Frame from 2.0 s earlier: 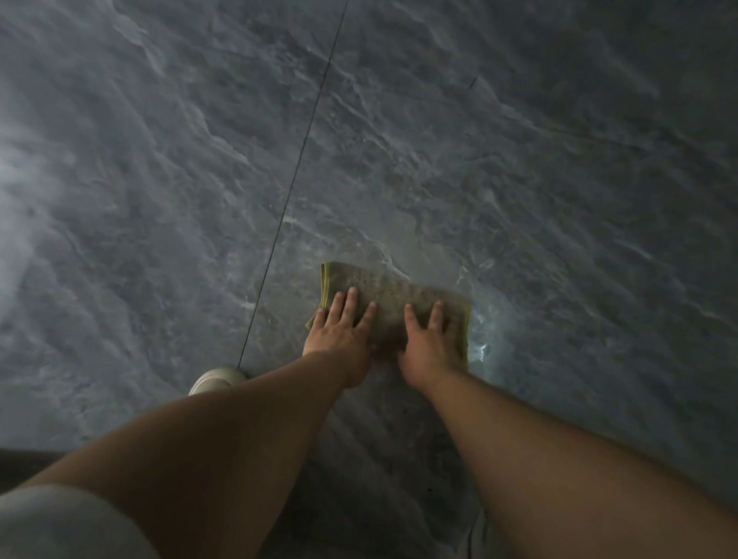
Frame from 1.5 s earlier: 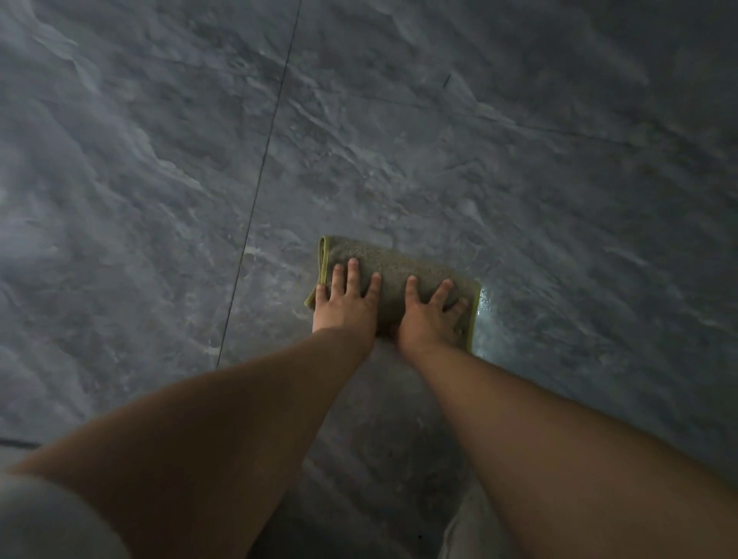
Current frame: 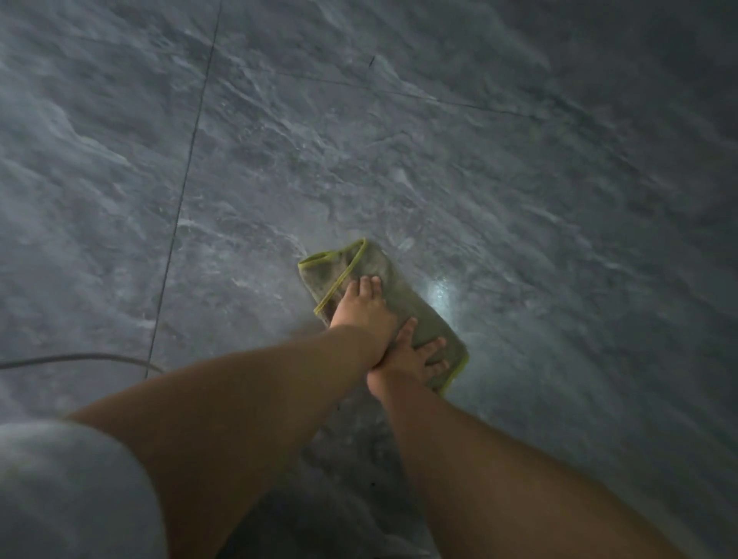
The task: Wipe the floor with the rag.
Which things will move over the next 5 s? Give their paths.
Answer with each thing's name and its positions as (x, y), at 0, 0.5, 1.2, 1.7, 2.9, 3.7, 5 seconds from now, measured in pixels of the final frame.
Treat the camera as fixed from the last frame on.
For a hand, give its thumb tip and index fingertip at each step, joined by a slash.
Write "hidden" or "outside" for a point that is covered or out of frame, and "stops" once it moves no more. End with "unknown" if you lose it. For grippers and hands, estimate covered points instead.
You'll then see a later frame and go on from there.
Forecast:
olive rag with yellow trim: (392, 311) (421, 336) (460, 309) (473, 283) (324, 284) (349, 206) (268, 251)
left hand: (395, 317)/(382, 291) (413, 367)/(417, 317) (442, 338)/(460, 279) (453, 314)/(469, 258) (328, 314)/(300, 258) (344, 232)/(328, 181) (268, 279)/(243, 223)
right hand: (369, 353)/(416, 315) (410, 366)/(459, 346) (442, 339)/(495, 315) (464, 316)/(509, 284) (324, 310)/(354, 260) (339, 234)/(374, 185) (264, 277)/(291, 228)

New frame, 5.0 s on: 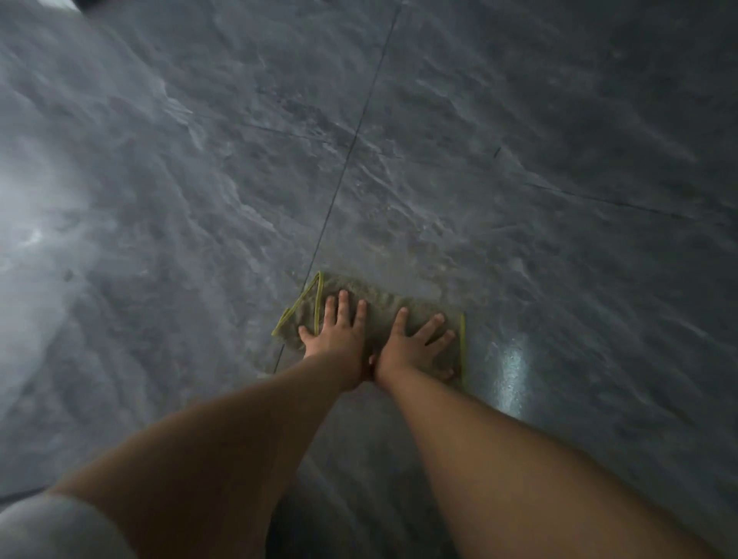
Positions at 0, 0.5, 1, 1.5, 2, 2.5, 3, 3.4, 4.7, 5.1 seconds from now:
olive rag with yellow trim: (379, 327) (385, 372) (394, 332) (383, 235) (401, 197) (414, 172) (433, 204) (495, 262) (523, 158) (535, 119)
left hand: (377, 356)/(361, 298) (382, 404)/(365, 343) (390, 359)/(374, 301) (378, 264)/(366, 211) (398, 227)/(388, 177) (412, 201)/(401, 154) (434, 232)/(425, 179) (474, 280)/(489, 235) (520, 176)/(503, 141) (533, 135)/(519, 102)
right hand: (372, 352)/(403, 306) (377, 402)/(415, 353) (387, 355)/(420, 310) (373, 256)/(406, 218) (392, 218)/(421, 186) (409, 189)/(432, 155) (429, 223)/(460, 193) (479, 274)/(533, 264) (515, 171)/(541, 139) (522, 134)/(553, 103)

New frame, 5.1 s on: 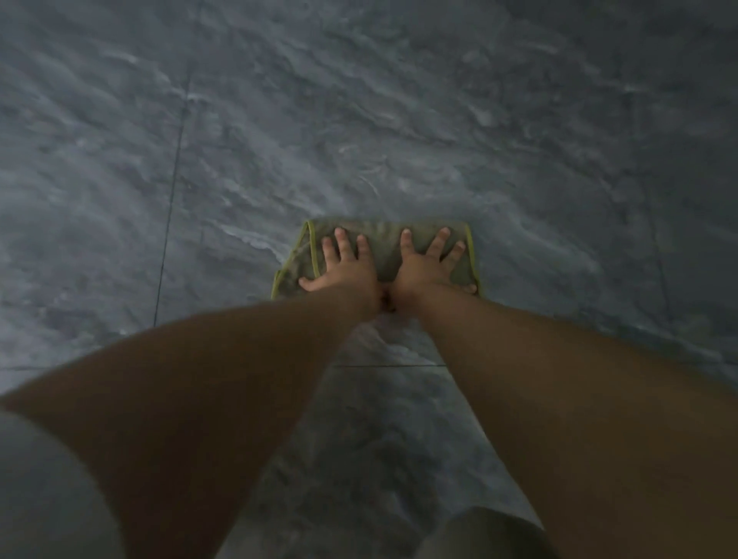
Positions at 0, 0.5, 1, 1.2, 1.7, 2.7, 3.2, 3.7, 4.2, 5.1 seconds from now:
olive rag with yellow trim: (384, 260) (388, 231) (268, 315) (262, 295) (257, 177) (271, 54) (316, 105) (395, 205) (393, 240) (357, 64)
left hand: (385, 288)/(360, 237) (385, 257)/(365, 210) (262, 342)/(242, 288) (259, 324)/(239, 271) (256, 201)/(235, 153) (277, 87)/(248, 34) (315, 135)/(294, 84) (383, 239)/(379, 175) (377, 272)/(376, 205) (357, 105)/(344, 48)
right hand: (370, 292)/(404, 229) (375, 265)/(415, 203) (258, 337)/(294, 282) (251, 320)/(289, 265) (245, 196)/(278, 147) (263, 78)/(293, 30) (306, 131)/(341, 82) (376, 231)/(430, 186) (376, 270)/(422, 216) (350, 95)/(385, 46)

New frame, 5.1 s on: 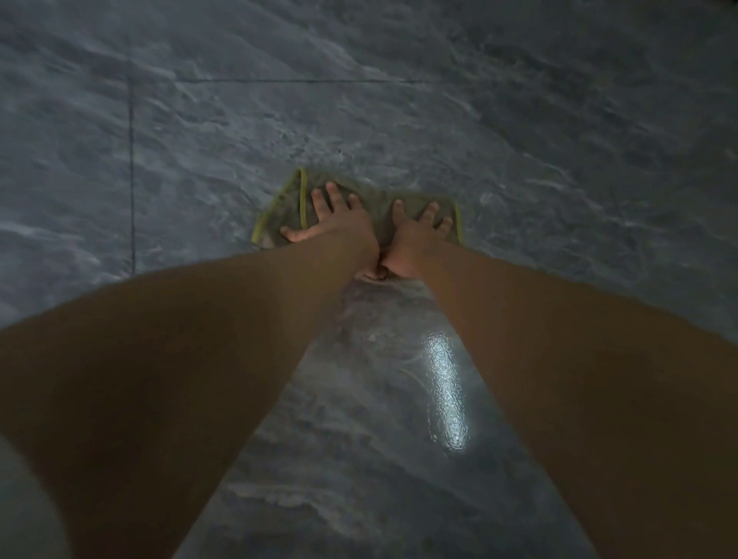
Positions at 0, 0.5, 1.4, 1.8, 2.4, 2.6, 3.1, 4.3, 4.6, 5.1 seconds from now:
olive rag with yellow trim: (371, 220) (377, 266) outside outside outside outside outside hidden hidden hidden
left hand: (379, 272)/(349, 196) (376, 315)/(358, 243) outside outside outside outside outside unknown
right hand: (369, 260)/(401, 197) (366, 321)/(394, 242) outside outside outside outside outside unknown

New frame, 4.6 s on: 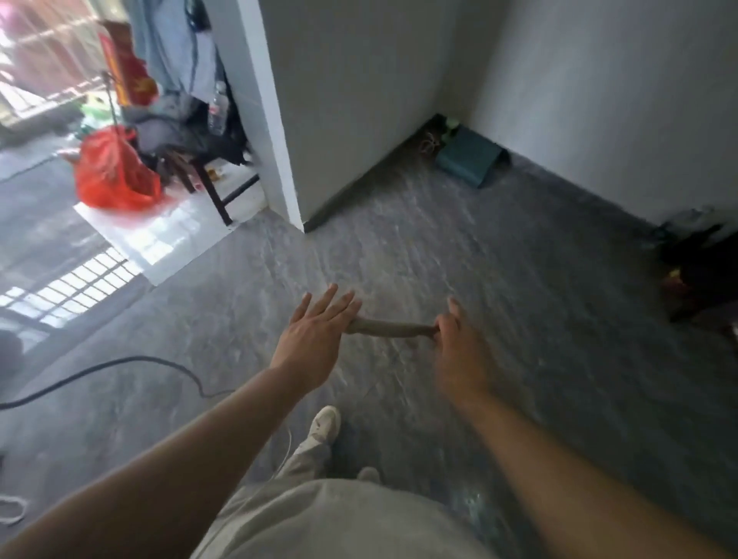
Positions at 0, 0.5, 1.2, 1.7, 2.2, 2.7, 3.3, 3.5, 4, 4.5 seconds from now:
olive rag with yellow trim: (391, 328) (203, 406) outside outside hidden hidden hidden hidden hidden outside
left hand: (331, 326)/(358, 292) (139, 447)/(137, 397) outside outside unknown
right hand: (433, 335)/(439, 331) (258, 373)/(258, 373) outside outside unknown

